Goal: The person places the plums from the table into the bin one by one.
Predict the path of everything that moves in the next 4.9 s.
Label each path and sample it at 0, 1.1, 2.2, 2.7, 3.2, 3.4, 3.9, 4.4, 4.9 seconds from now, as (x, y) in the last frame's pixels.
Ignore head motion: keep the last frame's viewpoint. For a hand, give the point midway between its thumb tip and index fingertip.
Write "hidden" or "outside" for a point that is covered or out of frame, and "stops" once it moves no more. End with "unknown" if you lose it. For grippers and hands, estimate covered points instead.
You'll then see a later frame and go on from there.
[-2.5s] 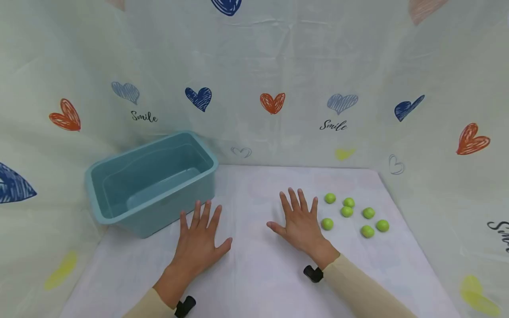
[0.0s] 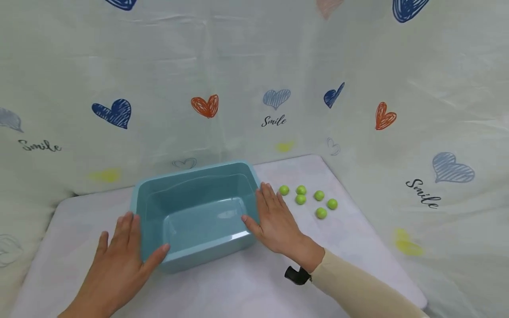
green plum: hidden (284, 218) (288, 205) (266, 179) (218, 210) (212, 211) stops
right hand: (250, 205) (293, 205) (288, 208) (266, 182) (216, 211) (210, 214) (208, 214) stops

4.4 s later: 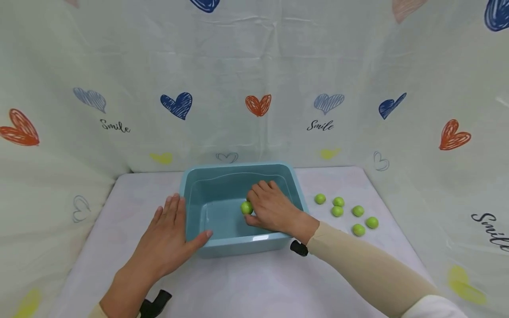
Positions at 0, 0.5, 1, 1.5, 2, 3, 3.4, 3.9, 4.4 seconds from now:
green plum: (247, 208) (247, 207) (248, 207) (247, 208) (280, 231) stops
green plum: (359, 230) (359, 230) (359, 230) (359, 230) (359, 230) (359, 230) (359, 230) (358, 223) (345, 205)
right hand: (247, 210) (246, 209) (246, 210) (246, 210) (247, 206) (361, 225) (363, 233) (360, 226) (347, 206)

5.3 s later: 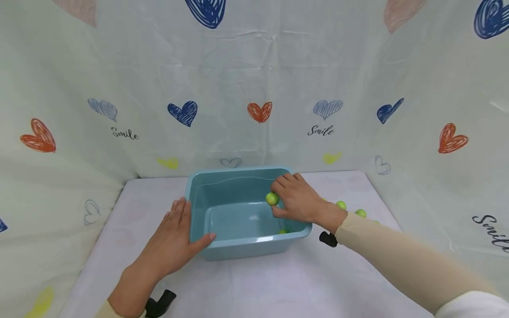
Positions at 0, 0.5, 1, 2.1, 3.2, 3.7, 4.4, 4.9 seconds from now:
green plum: (272, 199) (261, 204) (258, 207) (257, 206) (256, 207) (256, 226) stops
right hand: (272, 202) (261, 208) (257, 210) (255, 211) (255, 211) (254, 210) (313, 188) (377, 219)

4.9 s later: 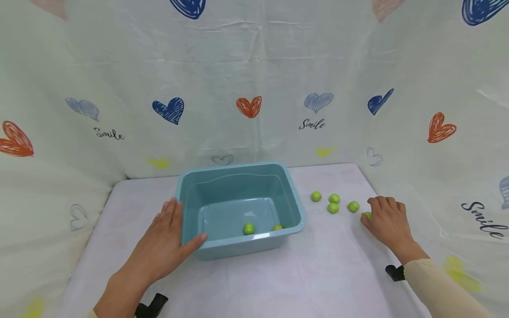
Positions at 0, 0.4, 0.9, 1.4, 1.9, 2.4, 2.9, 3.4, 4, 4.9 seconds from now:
green plum: (367, 216) (367, 216) (369, 216) (357, 200) (322, 176) (263, 184) (251, 198) (249, 199) (249, 201) (239, 202)
right hand: (369, 211) (374, 220) (374, 221) (360, 204) (324, 177) (266, 184) (252, 199) (250, 200) stops

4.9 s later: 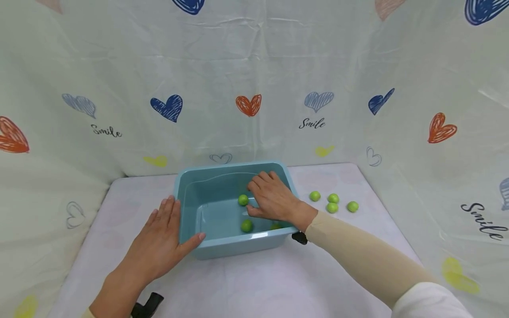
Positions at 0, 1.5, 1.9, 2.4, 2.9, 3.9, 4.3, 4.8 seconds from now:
green plum: (352, 207) (353, 206) (352, 200) (343, 192) (317, 176) (249, 203) (246, 205) (246, 207)
right hand: (246, 198) (356, 209) (355, 203) (346, 195) (319, 178) (249, 202) (246, 205) (246, 206)

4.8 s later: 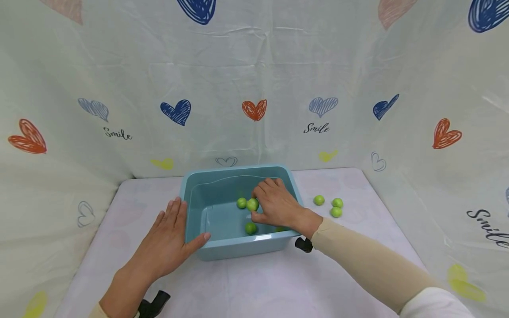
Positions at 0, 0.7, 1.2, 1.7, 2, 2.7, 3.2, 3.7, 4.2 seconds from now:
green plum: (252, 205) (282, 211) stops
right hand: (250, 208) (250, 208) (249, 207) (271, 188) (313, 181) (339, 213) (340, 215) (338, 212) (335, 206)

